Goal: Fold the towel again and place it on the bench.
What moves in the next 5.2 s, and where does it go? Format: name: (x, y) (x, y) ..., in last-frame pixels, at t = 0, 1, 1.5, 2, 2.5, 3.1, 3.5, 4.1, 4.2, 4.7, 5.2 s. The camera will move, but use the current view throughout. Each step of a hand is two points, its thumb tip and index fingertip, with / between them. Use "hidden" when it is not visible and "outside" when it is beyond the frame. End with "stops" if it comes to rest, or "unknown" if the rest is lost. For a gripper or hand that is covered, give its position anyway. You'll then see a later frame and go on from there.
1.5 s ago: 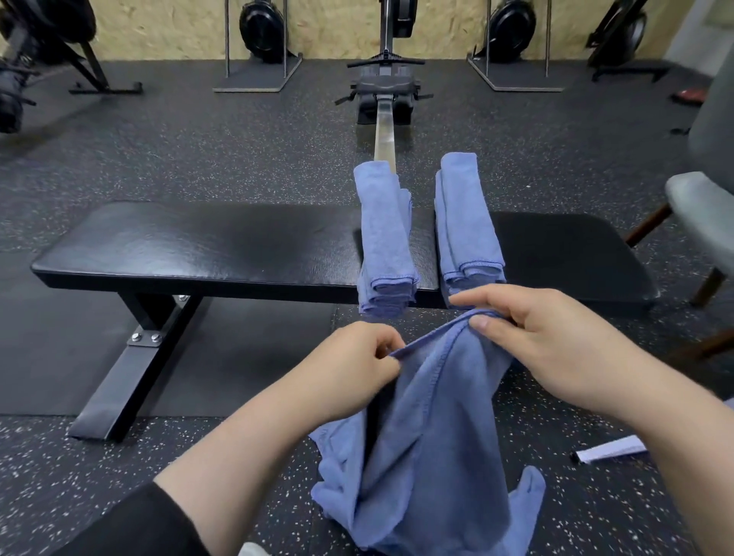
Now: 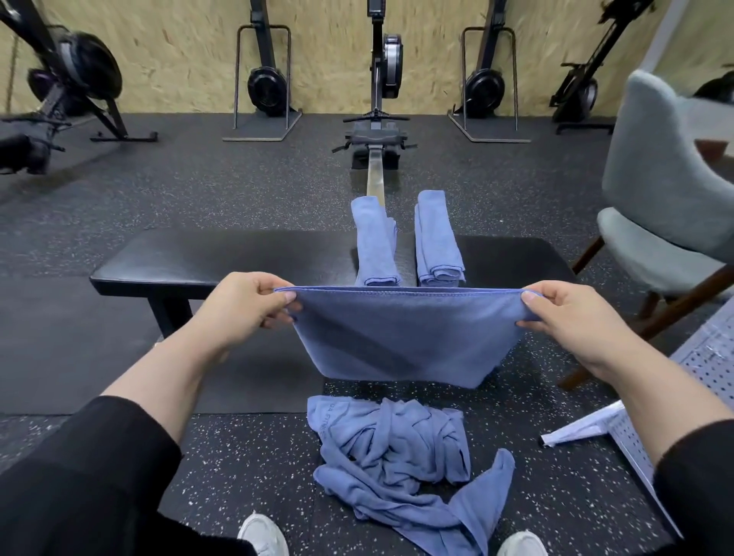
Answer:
blue Yoga Fitness towel: (407, 332) (377, 386) (420, 339) (388, 328) (396, 352) (391, 339) (392, 323) (397, 344) (391, 328) (390, 321) (391, 339)
left hand: (290, 295)/(299, 298) (421, 285)/(398, 287) (360, 340)/(351, 340) (306, 286)/(295, 302) (339, 284)/(327, 298) (398, 284)/(397, 293) (368, 291)/(378, 276) (366, 307)/(358, 317) (363, 291)/(350, 300) (358, 285)/(346, 274) (364, 285)/(351, 297)
right hand: (525, 295)/(510, 304) (398, 312)/(405, 318) (469, 249)/(460, 255) (504, 271)/(492, 280) (473, 291)/(467, 293) (406, 283)/(392, 296) (412, 286)/(401, 291) (437, 293)/(429, 300) (441, 286)/(434, 293) (443, 281)/(433, 284) (423, 289)/(427, 297)

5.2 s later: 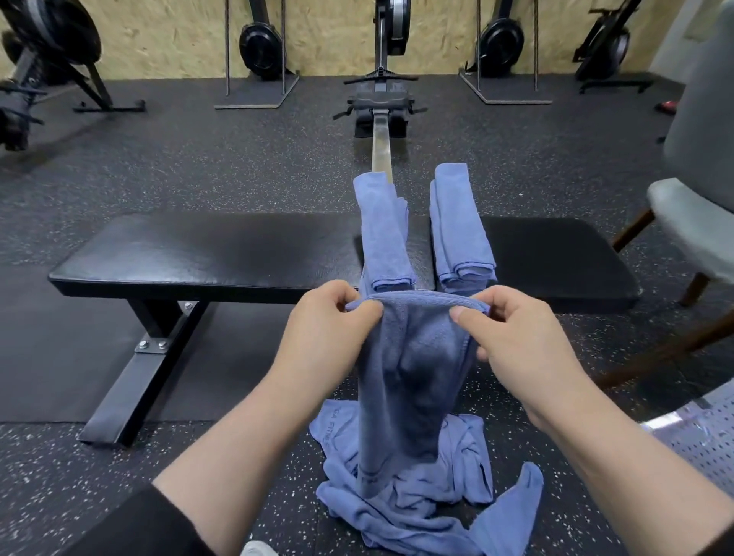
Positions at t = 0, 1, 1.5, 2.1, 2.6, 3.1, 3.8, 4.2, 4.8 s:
blue Yoga Fitness towel: (411, 381) (418, 334) (393, 336) (397, 311) (417, 234) (491, 208) (380, 222) (381, 242) (387, 223)
left hand: (372, 305)/(355, 321) (418, 292)/(410, 265) (399, 242)/(398, 244) (383, 205)/(389, 213) (418, 105)/(406, 122) (483, 115)/(479, 121) (374, 136)/(367, 144) (375, 184)/(357, 169) (384, 218)/(371, 203)
right hand: (453, 309)/(460, 320) (440, 281)/(430, 264) (396, 322)/(391, 306) (399, 320)/(395, 315) (447, 287)/(434, 283) (542, 248)/(533, 243) (404, 250)/(407, 240) (390, 258)/(398, 245) (414, 255)/(414, 244)

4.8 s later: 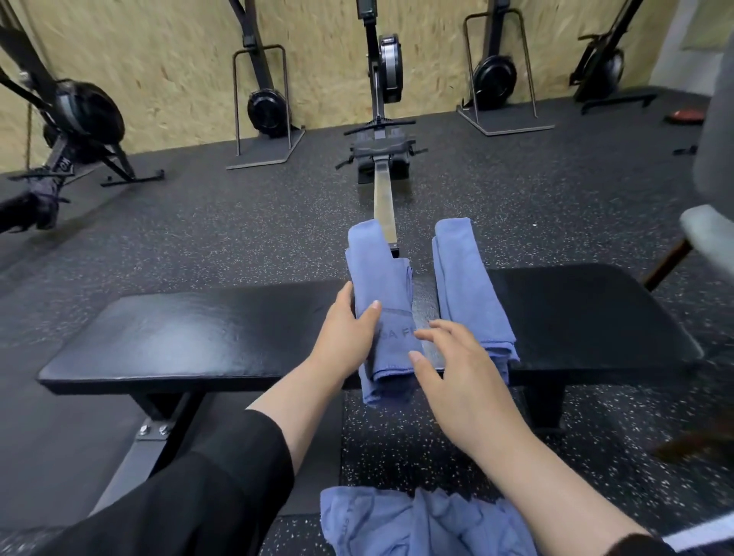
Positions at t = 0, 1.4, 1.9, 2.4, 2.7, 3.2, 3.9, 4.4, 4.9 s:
blue Yoga Fitness towel: hidden outside outside outside outside outside (431, 534) outside (434, 531)
left hand: (377, 300)/(362, 280) (404, 521)/(402, 514) (398, 512)/(397, 504) (414, 439)/(422, 466) (382, 411)/(388, 446) (405, 464)/(420, 532) (402, 432)/(428, 427) (416, 432)/(397, 470) (431, 465)/(402, 480)
right hand: (412, 350)/(413, 331) outside/(439, 543) (440, 505)/(441, 518) (430, 500)/(426, 506) (475, 467)/(477, 443) (431, 476)/(404, 409) (457, 480)/(446, 448) (448, 449)/(434, 458) (485, 389)/(529, 443)

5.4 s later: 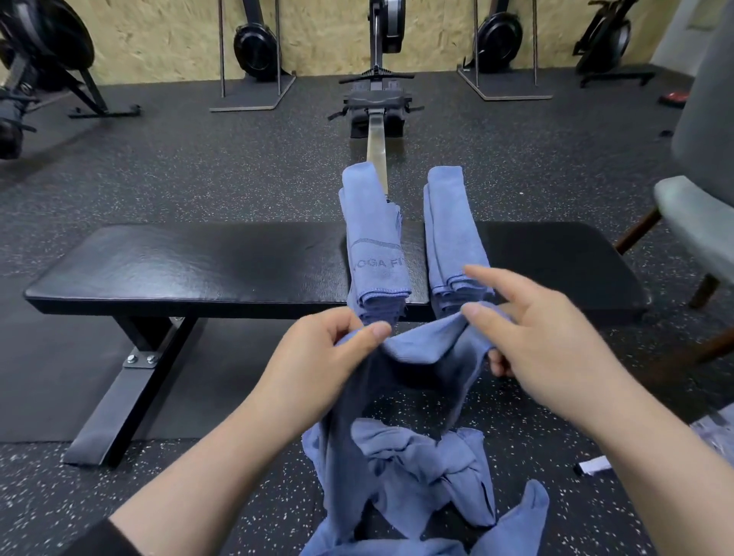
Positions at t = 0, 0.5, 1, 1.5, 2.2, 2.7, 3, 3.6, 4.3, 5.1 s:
blue Yoga Fitness towel: (390, 373) (401, 418) (401, 383) (366, 455) (390, 385) (387, 429) (394, 380) (394, 447) (396, 398) (422, 424)
left hand: (383, 324)/(349, 355) (433, 324)/(405, 343) (374, 339)/(341, 363) (410, 332)/(405, 349) (391, 340)/(378, 348) (397, 369)/(374, 376) (342, 338)/(321, 362) (329, 312)/(324, 339) (396, 318)/(401, 337) (403, 347)/(426, 349)
right hand: (469, 306)/(457, 269) (425, 328)/(413, 336) (482, 290)/(473, 298) (393, 369)/(385, 371) (425, 351)/(416, 319) (416, 343)/(406, 352) (441, 324)/(432, 333) (470, 362)/(497, 387) (422, 340)/(394, 353) (443, 341)/(413, 352)

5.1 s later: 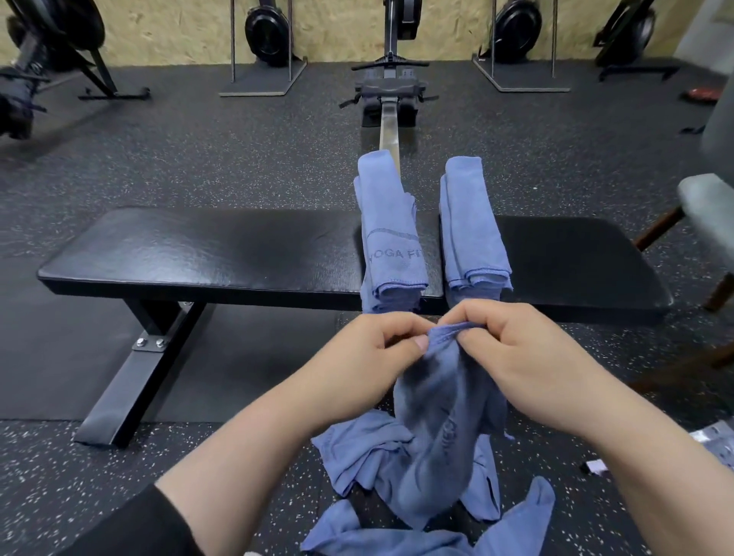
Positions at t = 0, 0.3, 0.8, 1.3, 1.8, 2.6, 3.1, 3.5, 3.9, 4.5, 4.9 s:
blue Yoga Fitness towel: (443, 418) (436, 443) (462, 355) (423, 432) (424, 396) (371, 494) (440, 445) (419, 410) (404, 401) (409, 397) (435, 375)
left hand: (424, 339)/(448, 343) (408, 382)/(410, 389) (266, 350)/(281, 350) (266, 354)/(293, 327) (253, 311)/(242, 350) (458, 359)/(430, 371) (371, 423)/(328, 429) (276, 348)/(264, 373) (262, 320)/(266, 344) (395, 318)/(400, 334) (437, 326)/(462, 325)
right hand: (466, 335)/(436, 345) (483, 315)/(451, 327) (614, 301)/(583, 310) (581, 348)/(574, 342) (628, 333)/(597, 342) (411, 403)/(420, 399) (540, 290)/(527, 310) (585, 326)/(575, 344) (592, 319)/(583, 342) (449, 326)/(426, 341) (442, 301)/(422, 322)

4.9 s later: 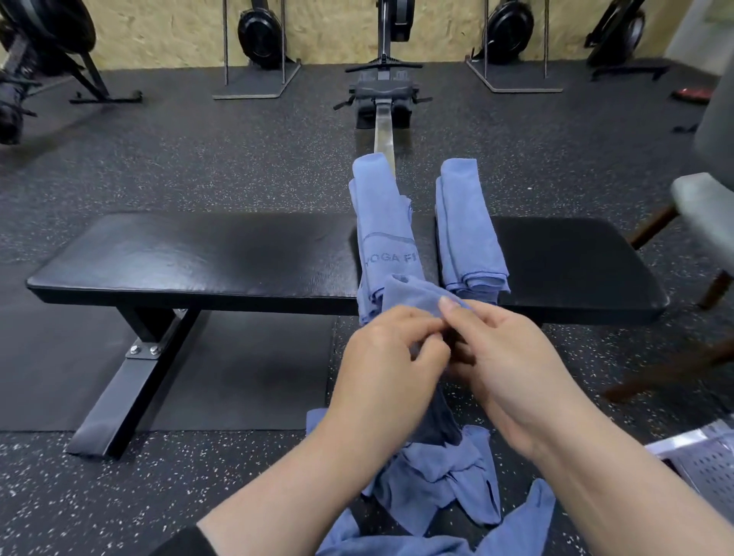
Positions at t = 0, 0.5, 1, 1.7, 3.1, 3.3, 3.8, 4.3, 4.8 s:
blue Yoga Fitness towel: (434, 384) (433, 393) (421, 393) (410, 428) (432, 371) (493, 344) (602, 283) (583, 245) (544, 258)
left hand: (435, 334)/(461, 332) (409, 354)/(414, 337) (375, 337)/(353, 349) (384, 331)/(355, 352) (450, 235)/(456, 238) (496, 217)/(498, 219) (603, 116)/(585, 136) (575, 139)/(559, 156) (554, 299)/(547, 294)
right hand: (439, 308)/(420, 329) (467, 338)/(439, 338) (492, 324)/(469, 332) (459, 340)/(465, 324) (434, 343)/(424, 343) (497, 311)/(481, 321) (634, 298)/(609, 328) (625, 318)/(614, 308) (570, 321)/(568, 319)

